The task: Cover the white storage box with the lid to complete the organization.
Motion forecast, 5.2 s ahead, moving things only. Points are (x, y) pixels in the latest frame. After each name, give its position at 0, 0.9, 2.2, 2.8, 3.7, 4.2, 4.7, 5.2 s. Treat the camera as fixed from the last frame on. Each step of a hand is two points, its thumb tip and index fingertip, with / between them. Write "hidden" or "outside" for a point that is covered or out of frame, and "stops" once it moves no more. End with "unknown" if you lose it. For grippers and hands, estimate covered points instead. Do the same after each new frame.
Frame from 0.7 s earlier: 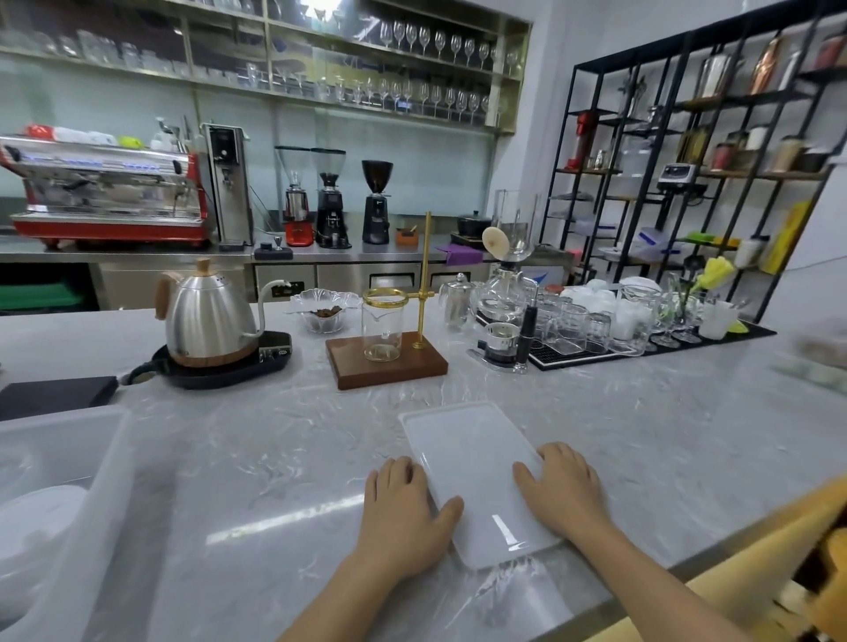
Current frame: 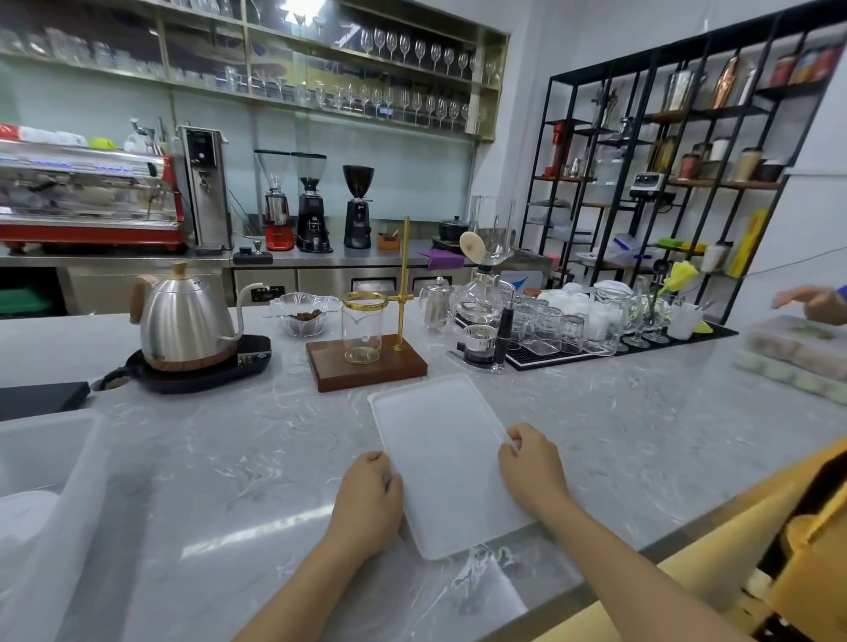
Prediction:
white rectangular plastic lid: (450, 463) (331, 319) outside outside outside (107, 454) (219, 401) (229, 398)
white plastic storage box: (37, 529) (37, 529) (37, 529) (37, 529) outside (124, 535) (229, 465) (235, 459)
left hand: (389, 480)/(386, 500) (248, 342)/(262, 328) outside outside outside outside/(14, 433) (145, 406)/(152, 377) (213, 393)/(193, 365)
right hand: (509, 448)/(503, 447) (409, 332)/(398, 319) (44, 418)/(47, 384) (11, 483)/(25, 439) (34, 499)/(41, 460) (196, 432)/(162, 408) (284, 385)/(275, 398) (260, 378)/(276, 355)

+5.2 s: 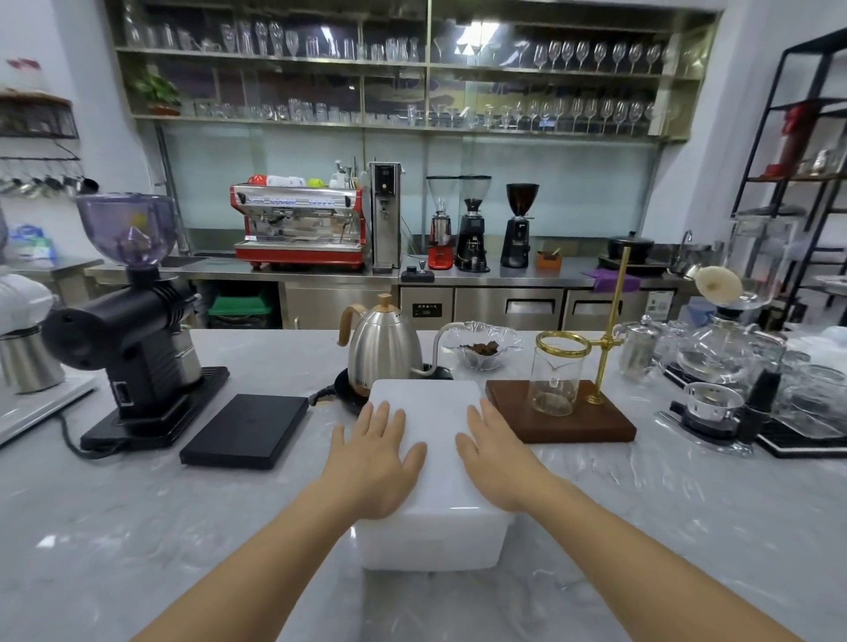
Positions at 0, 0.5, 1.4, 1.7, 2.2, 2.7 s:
left hand: (418, 440)/(397, 403) (423, 431)/(418, 412) (422, 397)/(400, 410) (410, 407)/(392, 423) (430, 473)/(401, 424) (430, 477)/(407, 433)
right hand: (461, 430)/(473, 402) (442, 430)/(457, 412) (445, 402)/(456, 400) (465, 406)/(466, 426) (460, 470)/(474, 425) (468, 464)/(469, 430)

